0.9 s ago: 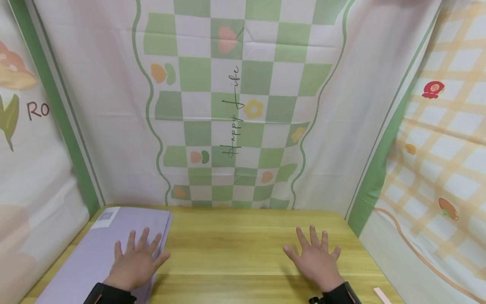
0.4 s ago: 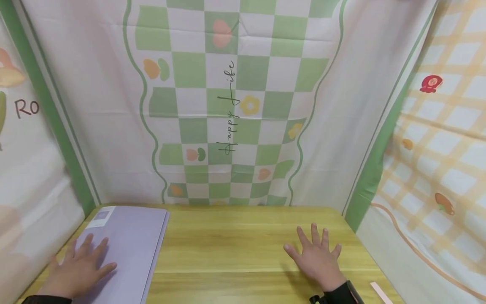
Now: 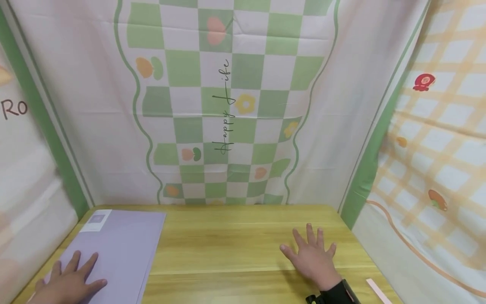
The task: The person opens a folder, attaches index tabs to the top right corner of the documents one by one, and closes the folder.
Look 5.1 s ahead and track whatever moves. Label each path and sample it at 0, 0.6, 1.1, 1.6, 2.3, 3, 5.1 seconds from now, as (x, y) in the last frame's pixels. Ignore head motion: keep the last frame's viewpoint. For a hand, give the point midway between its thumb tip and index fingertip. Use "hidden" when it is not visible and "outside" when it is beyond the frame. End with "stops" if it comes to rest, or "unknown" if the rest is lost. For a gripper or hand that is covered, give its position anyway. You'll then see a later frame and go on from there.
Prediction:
lavender folder: (108, 257) (108, 258) (123, 260) (159, 263) (197, 262) (214, 260) (214, 258)
pink pad of index tabs: (378, 291) (378, 291) (378, 291) (378, 291) (378, 291) (378, 291) (369, 286)
left hand: (106, 271) (110, 273) (126, 277) (157, 281) (182, 293) (199, 291) (201, 287)
right hand: (297, 240) (296, 242) (296, 242) (295, 243) (294, 243) (294, 245) (378, 291)

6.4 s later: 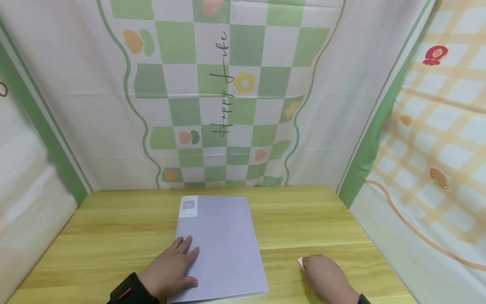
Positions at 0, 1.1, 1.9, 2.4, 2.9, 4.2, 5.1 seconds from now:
lavender folder: (217, 244) (217, 244) (217, 244) (216, 241) (215, 236) (195, 243) (180, 243)
left hand: (206, 271) (215, 273) (210, 290) (214, 285) (213, 279) (159, 256) (104, 257)
right hand: (315, 271) (315, 248) (269, 248) (262, 252) (238, 271) (237, 276) (237, 277)

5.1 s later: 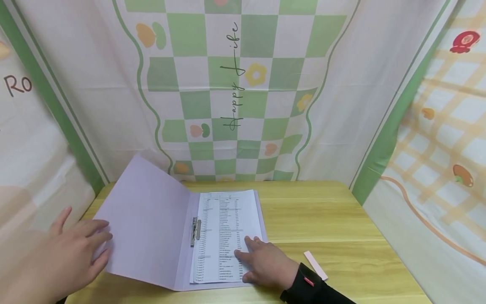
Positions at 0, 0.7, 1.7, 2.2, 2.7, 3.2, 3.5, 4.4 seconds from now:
left hand: (119, 245) (136, 264) (198, 215) (213, 224) stops
right hand: (245, 270) (246, 269) (246, 269) (246, 269) (247, 268) (252, 256) (252, 256) (285, 242)

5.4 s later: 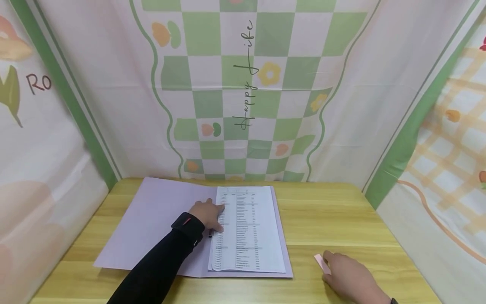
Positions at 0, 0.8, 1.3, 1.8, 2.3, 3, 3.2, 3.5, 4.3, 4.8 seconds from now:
pink pad of index tabs: (323, 264) (316, 262) (298, 261) (281, 261) (264, 253) (259, 252) (259, 251) (258, 250) (255, 247) (254, 247)
left hand: (231, 221) (228, 225) (238, 235) (259, 255) (267, 256) (266, 257) (265, 257) (266, 255) (268, 253) (267, 251)
right hand: (334, 272) (334, 274) (314, 272) (296, 272) (278, 265) (268, 263) (268, 262) (270, 259) stops

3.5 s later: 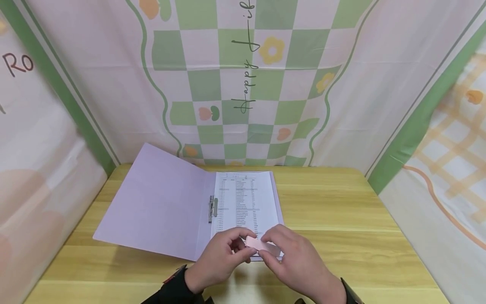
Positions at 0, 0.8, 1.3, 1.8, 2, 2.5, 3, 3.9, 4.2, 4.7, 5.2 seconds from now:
pink pad of index tabs: (257, 245) (255, 242) (254, 242) (250, 232) (256, 237) (276, 264) (299, 267) (322, 266) (325, 268) (325, 267) (315, 265)
single translucent pink index tab: hidden hidden hidden (264, 236) (272, 233) (295, 221) (297, 225) (301, 220) (300, 221) (299, 221) (297, 218)
left hand: (266, 247) (268, 244) (267, 243) (260, 235) (262, 240) (276, 268) (306, 272) (324, 274) (325, 275) (322, 277) (306, 251)
right hand: (270, 251) (271, 250) (272, 250) (279, 247) (287, 242) (308, 230) (312, 234) (317, 231) (316, 232) (315, 232) (312, 225)

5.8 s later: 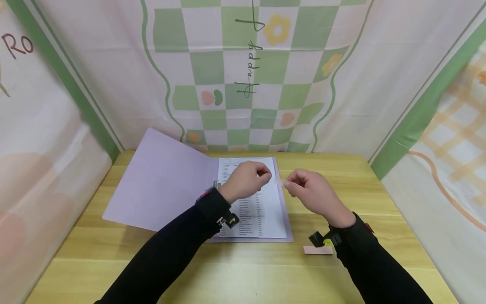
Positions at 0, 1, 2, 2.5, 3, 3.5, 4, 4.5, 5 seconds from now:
single translucent pink index tab: (280, 182) (270, 151) (268, 147) (268, 153) (269, 155) stops
left hand: (278, 178) (270, 155) (270, 149) (271, 155) stops
right hand: (295, 186) (279, 155) (277, 149) (278, 154) (280, 159) stops

